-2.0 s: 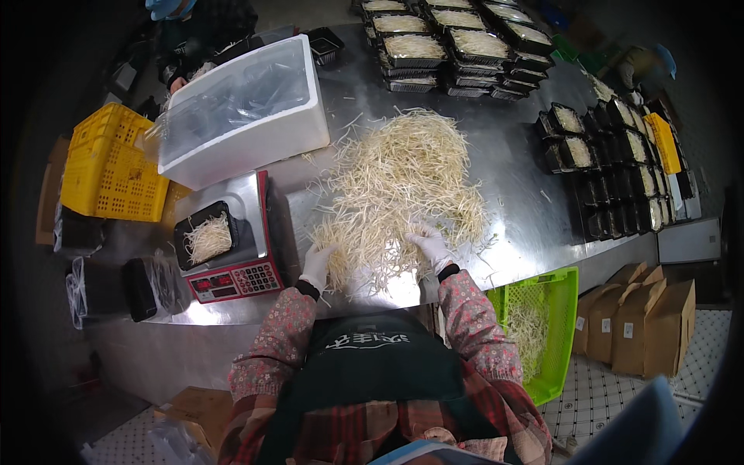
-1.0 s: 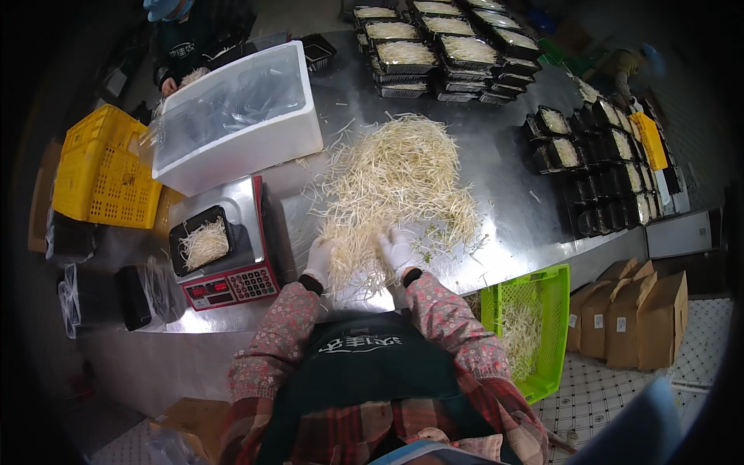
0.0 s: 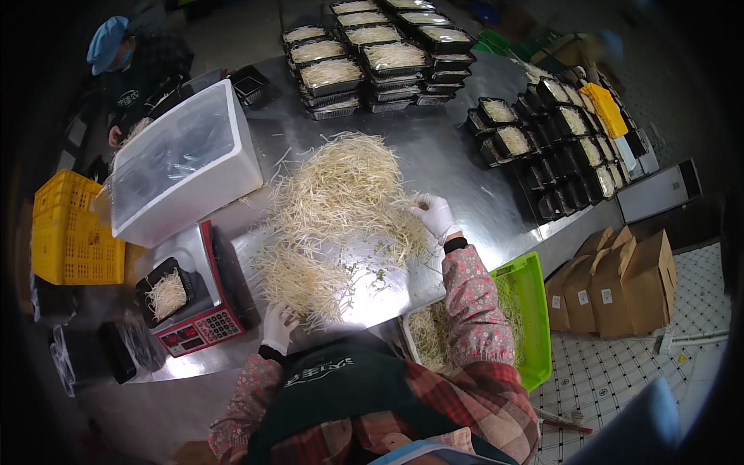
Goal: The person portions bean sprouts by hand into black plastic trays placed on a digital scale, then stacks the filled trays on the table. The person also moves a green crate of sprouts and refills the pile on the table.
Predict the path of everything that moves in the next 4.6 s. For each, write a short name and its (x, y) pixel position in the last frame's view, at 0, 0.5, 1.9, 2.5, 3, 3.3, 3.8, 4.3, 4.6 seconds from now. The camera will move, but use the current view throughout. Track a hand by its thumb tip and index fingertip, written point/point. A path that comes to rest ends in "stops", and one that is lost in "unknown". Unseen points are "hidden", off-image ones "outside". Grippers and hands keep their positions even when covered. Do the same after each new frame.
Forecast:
large bunch of bean sprouts: (300, 282) (300, 282) (298, 280) (312, 270) (308, 272) (308, 272) (308, 272) (308, 272) (300, 275)
left hand: (279, 305)/(279, 299) (278, 304)/(277, 298) (286, 311)/(278, 264) (298, 296)/(286, 264) (294, 301)/(281, 268) (295, 299)/(280, 266) (293, 304)/(276, 269) (289, 311)/(273, 267) (289, 306)/(277, 261)
right hand: (408, 210)/(412, 202) (421, 230)/(427, 220) (310, 303)/(294, 265) (341, 264)/(347, 231) (325, 248)/(327, 247) (337, 240)/(339, 236) (327, 246)/(330, 244) (415, 308)/(425, 281) (318, 299)/(306, 254)

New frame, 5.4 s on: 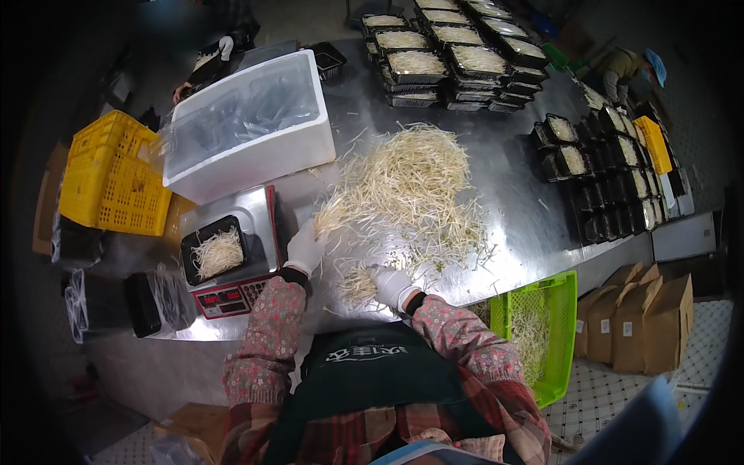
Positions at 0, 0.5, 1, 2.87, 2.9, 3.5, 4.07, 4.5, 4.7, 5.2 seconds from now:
large bunch of bean sprouts: (339, 232) (369, 246) (376, 255) (402, 227) (400, 225) (257, 213) (221, 247) (218, 249) (216, 250) hidden
left hand: (326, 232)/(317, 226) (358, 280)/(359, 259) (362, 282)/(364, 231) (326, 298)/(325, 287) (324, 297)/(322, 287) (185, 259)/(182, 246) (215, 252)/(204, 234) (230, 253)/(221, 229) (229, 257)/(220, 228) (257, 284)/(249, 263)
right hand: (377, 280)/(373, 262) (385, 250)/(389, 213) (393, 277)/(392, 228) (408, 224)/(394, 223) (408, 224)/(393, 222) (261, 236)/(250, 204) (235, 260)/(213, 226) (214, 252)/(221, 222) (224, 263)/(220, 233) (389, 199)/(387, 153)

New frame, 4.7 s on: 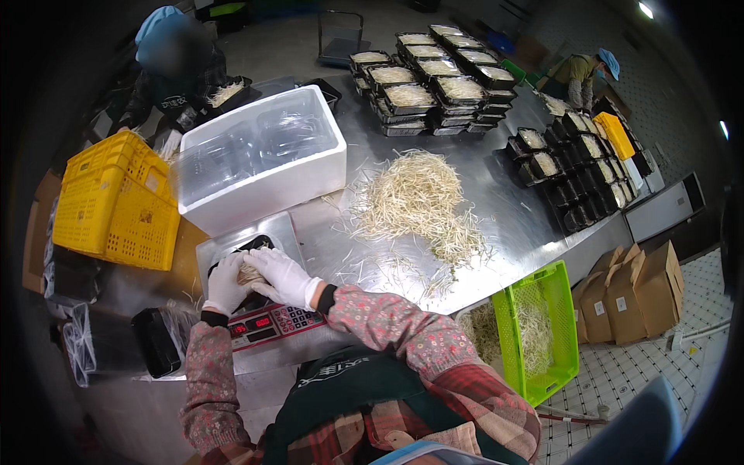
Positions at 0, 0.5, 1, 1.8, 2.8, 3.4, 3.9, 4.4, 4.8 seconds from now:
small bunch of bean sprouts: hidden hidden (409, 187) (390, 262) (377, 252) (383, 271) (386, 268) (378, 271) (379, 270)
left hand: (257, 281)/(247, 252) (302, 299)/(292, 279) (351, 317)/(347, 306) (385, 306)/(374, 262) (359, 283)/(357, 275) (377, 292)/(362, 263) (370, 291)/(369, 281) (369, 299)/(360, 284) (357, 304)/(351, 293)
right hand: (259, 285)/(253, 255) (397, 219)/(393, 178) (408, 191)/(405, 180) (414, 288)/(404, 244) (399, 225)/(398, 219) (402, 284)/(392, 249) (407, 246)/(403, 237) (397, 288)/(407, 287) (434, 284)/(439, 285)

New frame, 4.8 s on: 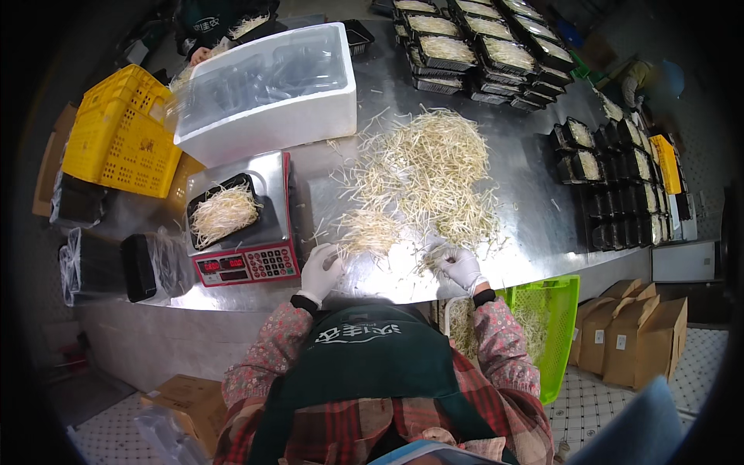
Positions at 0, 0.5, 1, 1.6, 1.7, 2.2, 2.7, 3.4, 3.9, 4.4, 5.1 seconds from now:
black plastic tray of sprouts: (223, 212) (223, 212) (223, 212) (223, 212) (225, 209) (232, 215) (232, 215) (232, 215) (232, 215) (232, 214) (238, 212)
small bunch of bean sprouts: (369, 231) (369, 231) (363, 231) (375, 196) (369, 192) (321, 168) (237, 218) hidden hidden hidden hidden
left hand: (339, 263)/(334, 249) (332, 273)/(330, 260) (324, 290)/(325, 277) (216, 220)/(205, 199) (235, 220)/(227, 197) (185, 228)/(179, 216) (230, 223)/(219, 205) (189, 208)/(171, 196) (255, 221)/(239, 191) (240, 242)/(195, 210) (252, 226)/(225, 197)
right hand: (426, 260)/(432, 263) (420, 272)/(425, 270) (375, 245)/(370, 213) (381, 203)/(377, 200) (373, 211)/(373, 208) (321, 182)/(320, 167) (242, 235)/(233, 197) (280, 192)/(277, 144) (281, 199)/(284, 192) (244, 198)/(243, 186) (247, 202)/(241, 186)

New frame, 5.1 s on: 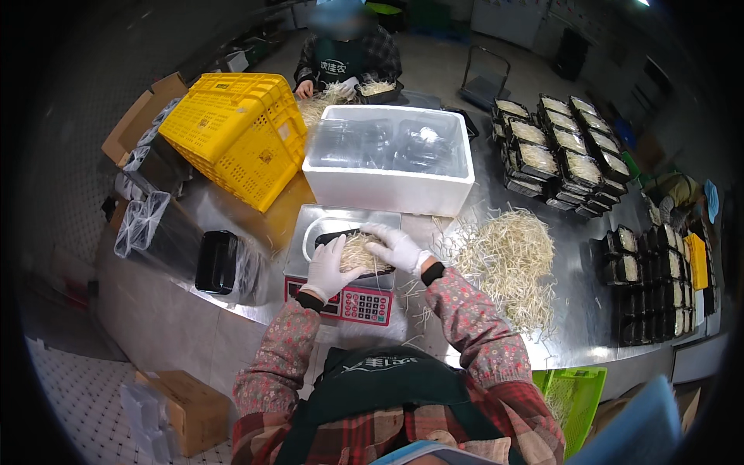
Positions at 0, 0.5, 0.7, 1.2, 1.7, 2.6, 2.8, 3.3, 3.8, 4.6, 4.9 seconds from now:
left hand: (360, 270)/(343, 236) (347, 272)/(336, 238) (349, 273)/(335, 235) (352, 259)/(347, 224) (428, 308)/(435, 286) (426, 319)/(429, 303) (419, 321)/(420, 306) (422, 321)/(426, 306) (433, 331)/(437, 311) (429, 322)/(431, 308) (425, 326)/(425, 308)
right hand: (369, 247)/(364, 232) (367, 281)/(357, 274) (372, 265)/(364, 256) (418, 283)/(421, 266) (495, 291)/(512, 268) (492, 273)/(491, 269) (497, 277)/(494, 269) (499, 270)/(502, 270) (514, 303)/(527, 290) (507, 293)/(508, 275) (512, 319)/(520, 297)

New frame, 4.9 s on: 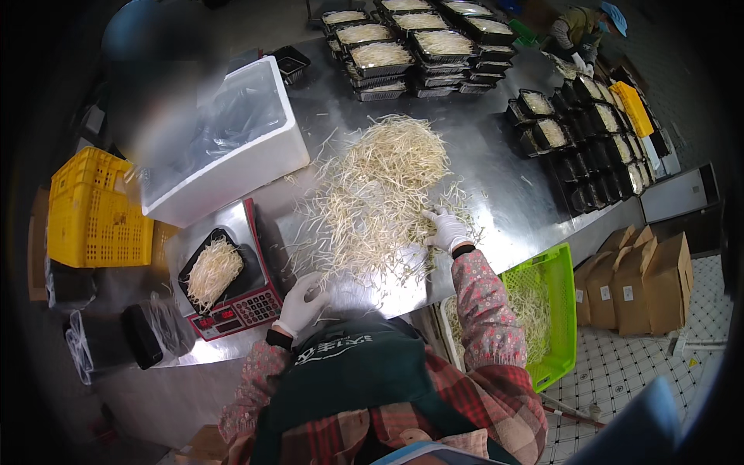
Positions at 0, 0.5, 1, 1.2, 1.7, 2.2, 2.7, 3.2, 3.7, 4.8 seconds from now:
small bunch of bean sprouts: (363, 232) (364, 238) (364, 217) (367, 218) (363, 231) (358, 249) (364, 250) (363, 250) (362, 252) (349, 253)
left hand: (327, 296)/(320, 276) (348, 303)/(338, 260) (345, 230)/(341, 204) (334, 237)/(331, 226) (344, 266)/(345, 255) (347, 272)/(342, 237) (348, 277)/(347, 262) (352, 272)/(346, 238) (344, 274)/(347, 258) (328, 317)/(328, 305)
right hand: (429, 238)/(427, 211) (391, 251)/(402, 212) (384, 237)/(384, 217) (404, 232)/(406, 216) (393, 225)/(393, 215) (375, 268)/(375, 229) (385, 238)/(386, 224) (374, 273)/(376, 239) (385, 239)/(384, 225) (360, 262)/(360, 244)

